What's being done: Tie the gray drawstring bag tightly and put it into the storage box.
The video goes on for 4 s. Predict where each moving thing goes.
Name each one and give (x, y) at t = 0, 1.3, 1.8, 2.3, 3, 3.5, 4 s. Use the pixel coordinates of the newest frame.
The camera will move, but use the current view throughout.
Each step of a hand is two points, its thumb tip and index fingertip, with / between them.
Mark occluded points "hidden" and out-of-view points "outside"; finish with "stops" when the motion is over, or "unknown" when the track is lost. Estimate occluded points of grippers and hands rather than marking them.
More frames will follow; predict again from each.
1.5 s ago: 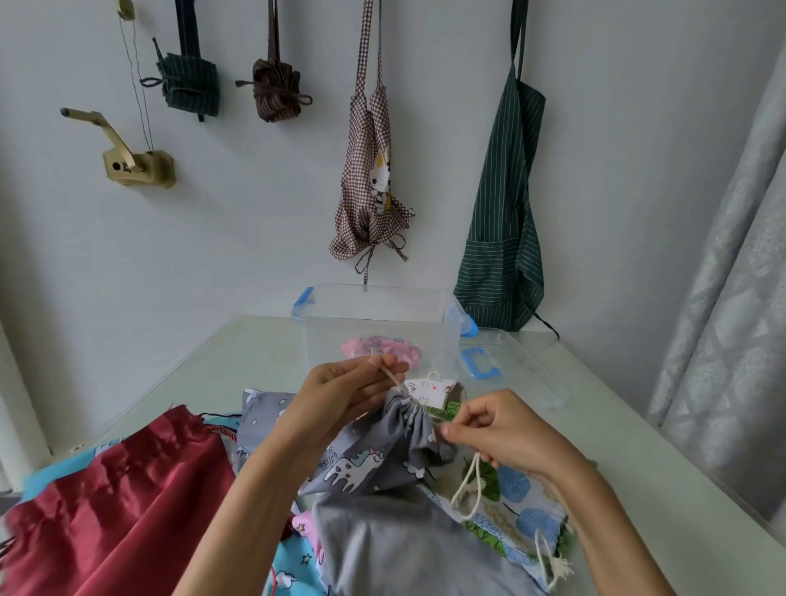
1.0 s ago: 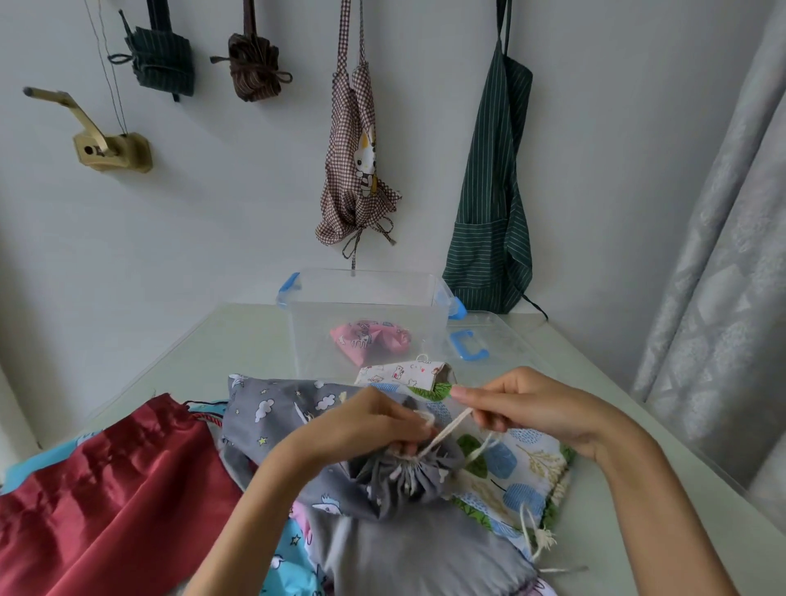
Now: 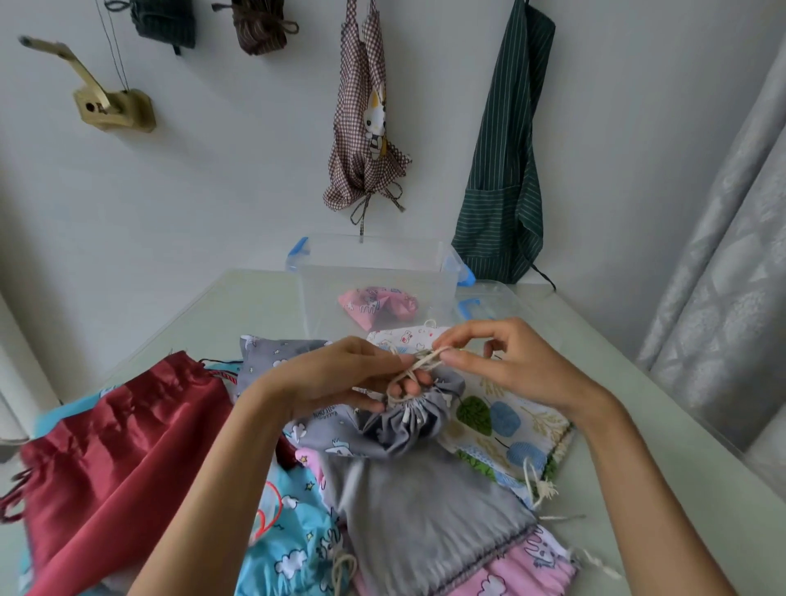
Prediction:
gray unicorn-print drawstring bag: (356, 418) (356, 381) (357, 383) (334, 385) (337, 363) (352, 374) (329, 384)
left hand: (417, 355)/(435, 382) (412, 355)/(406, 348) (422, 347)/(407, 346) (418, 355)/(407, 351) (413, 346)/(408, 336) (382, 344)/(373, 358) (410, 366)/(394, 378)
right hand: (437, 354)/(429, 353) (415, 369)/(410, 379) (425, 349)/(407, 335) (376, 317)/(375, 321) (420, 347)/(412, 341) (440, 341)/(437, 347) (474, 298)/(490, 360)

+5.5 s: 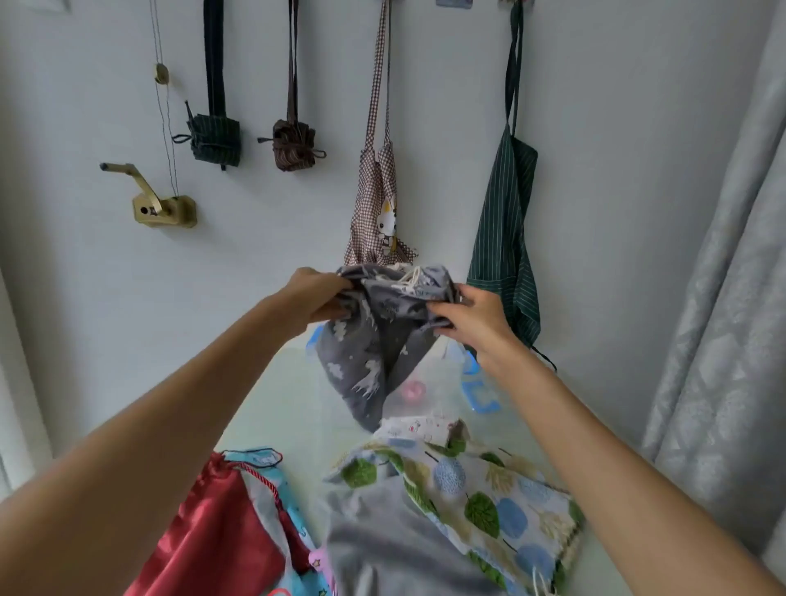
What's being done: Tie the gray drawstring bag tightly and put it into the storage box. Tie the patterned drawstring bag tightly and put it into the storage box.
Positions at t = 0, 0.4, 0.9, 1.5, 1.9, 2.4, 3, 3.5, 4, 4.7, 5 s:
gray unicorn-print drawstring bag: (381, 332) (400, 288) (387, 387) (394, 403) stops
leaf-patterned drawstring bag: (473, 504) (473, 504) (473, 504) (463, 485) (482, 467) (400, 433) (402, 455) (423, 454) (417, 471) (406, 473) (409, 473)
left hand: (350, 287)/(347, 296) (381, 281)/(382, 285) (405, 358)/(395, 378) (405, 487)/(423, 446) (442, 429)/(448, 424) (362, 367)/(370, 366) (331, 504)/(322, 491) (385, 479)/(389, 497) (371, 584)/(375, 582) (285, 530)/(307, 515) (388, 568)/(392, 543)
right hand: (427, 309)/(430, 292) (425, 279)/(418, 274) (428, 350)/(434, 378) (466, 549)/(469, 508) (545, 497)/(542, 482) (485, 377)/(480, 377) (466, 544)/(480, 562) (527, 518)/(520, 511) (580, 535)/(575, 546) (636, 586)/outside outside

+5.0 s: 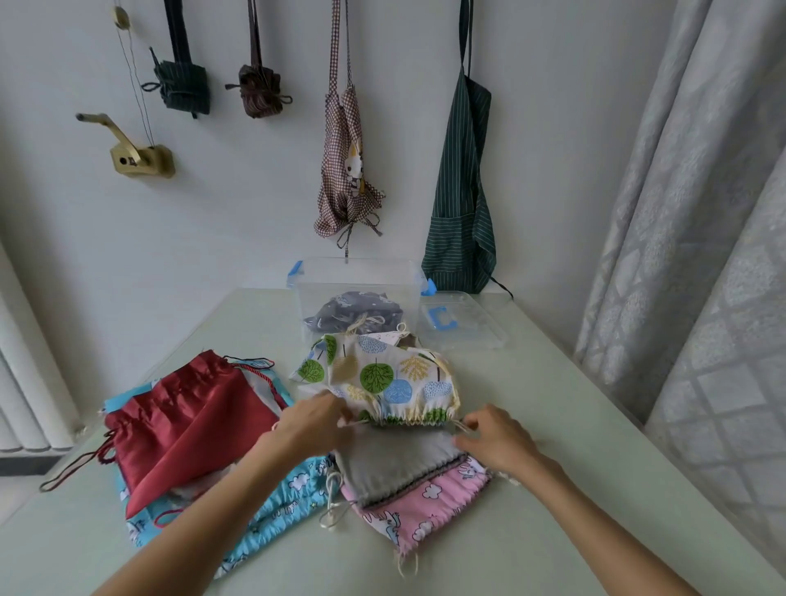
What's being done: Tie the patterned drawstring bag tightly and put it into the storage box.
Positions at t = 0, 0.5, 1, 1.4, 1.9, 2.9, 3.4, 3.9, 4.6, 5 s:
left hand: (355, 420)/(360, 409) (340, 382)/(333, 390) (336, 407)/(333, 403) (332, 378)/(339, 377) (394, 308)/(405, 308) (366, 324)/(373, 332) (381, 327)/(394, 337) (426, 384)/(424, 395) (395, 352)/(401, 373) (386, 347)/(389, 372)
right hand: (451, 436)/(465, 448) (483, 387)/(485, 400) (468, 424)/(472, 405) (447, 394)/(451, 409) (381, 354)/(384, 348) (407, 360)/(410, 361) (392, 382)/(400, 394) (402, 302)/(419, 331) (412, 338)/(406, 347) (403, 336)/(400, 347)

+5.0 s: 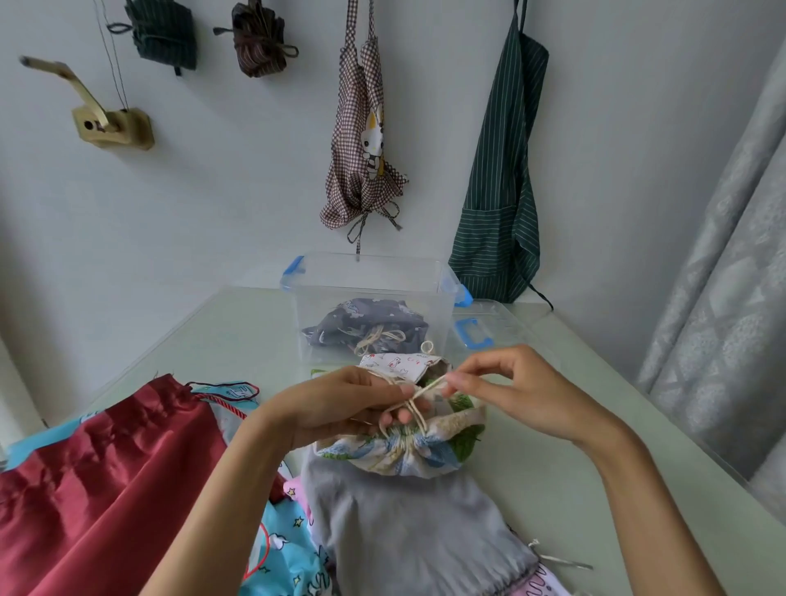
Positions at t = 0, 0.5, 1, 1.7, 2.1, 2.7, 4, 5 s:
left hand: (418, 390)/(420, 425) (412, 395)/(417, 385) (414, 375)/(412, 372) (407, 341)/(404, 371) (406, 345)/(372, 391) (383, 328)/(399, 354) (393, 345)/(395, 368) (392, 343)/(404, 362)
right hand: (445, 375)/(440, 391) (422, 382)/(433, 410) (416, 384)/(412, 398) (426, 349)/(411, 360) (460, 327)/(480, 365) (469, 340)/(479, 368) (392, 393)/(408, 392) (449, 398)/(435, 405)

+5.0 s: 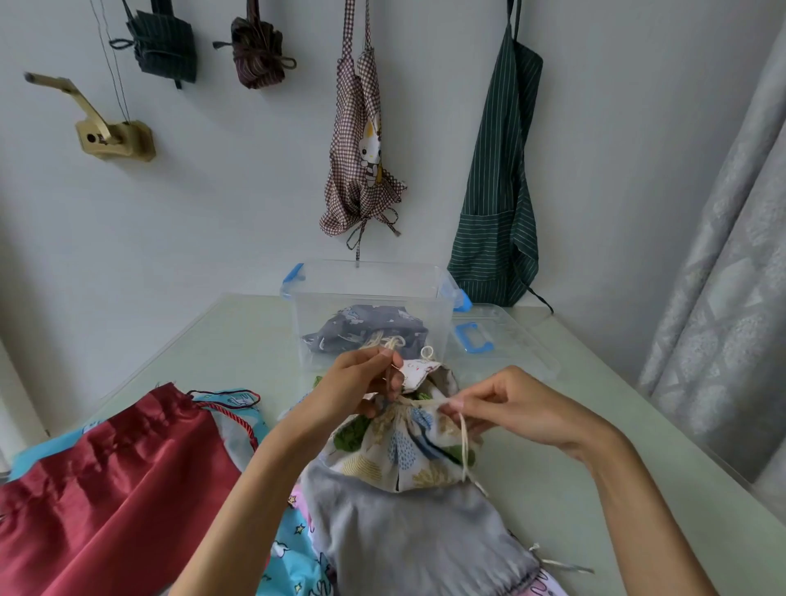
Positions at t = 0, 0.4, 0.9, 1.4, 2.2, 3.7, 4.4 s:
leaf-patterned drawstring bag: (399, 440) (402, 430) (399, 448) (400, 460) (397, 444) (400, 435) (384, 417)
left hand: (391, 350)/(403, 369) (389, 339)/(403, 358) (412, 376)/(425, 401) (465, 438)/(457, 475) (410, 379)/(423, 389) (416, 365)/(410, 360) (371, 347)/(373, 351)
right hand: (449, 404)/(435, 411) (451, 362)/(461, 393) (446, 364)/(461, 401) (428, 355)/(414, 371) (436, 364)/(440, 361) (415, 372)/(403, 376) (443, 361)/(437, 368)

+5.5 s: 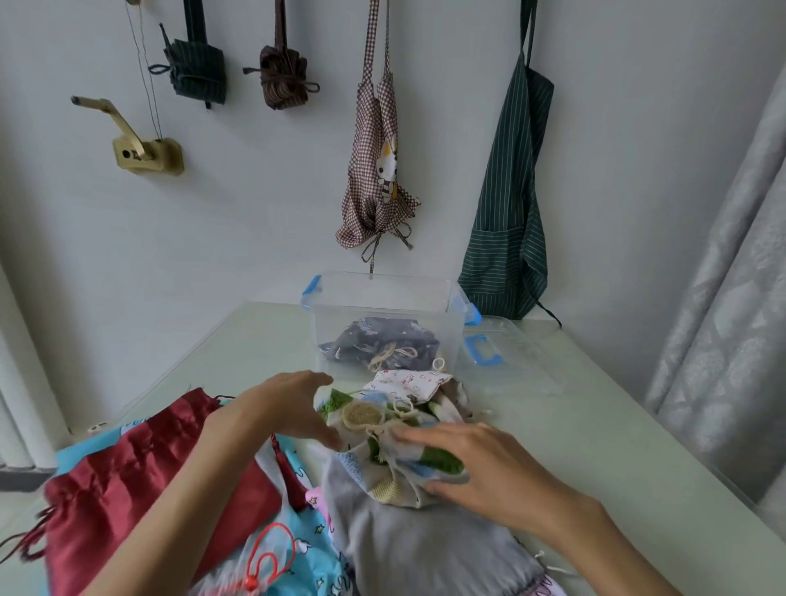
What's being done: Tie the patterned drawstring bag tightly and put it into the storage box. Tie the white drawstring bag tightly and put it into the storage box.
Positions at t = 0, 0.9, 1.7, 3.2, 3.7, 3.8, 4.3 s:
leaf-patterned drawstring bag: (391, 452) (450, 406) (424, 305) (393, 320) (400, 332) stops
white cat-print drawstring bag: (411, 386) (411, 386) (411, 386) (411, 386) (411, 386) (411, 386) (450, 417)
left hand: (347, 438)/(336, 375) (459, 354)/(425, 395) (396, 230)/(403, 219) (384, 301)/(378, 312) (393, 298)/(381, 319) (388, 293)/(381, 301) (415, 509)/(427, 453)
right hand: (418, 484)/(385, 421) (490, 334)/(475, 310) (472, 335)/(466, 334) (387, 306)/(386, 304) (435, 293)/(411, 306) (445, 289)/(422, 303) (473, 405)/(504, 434)

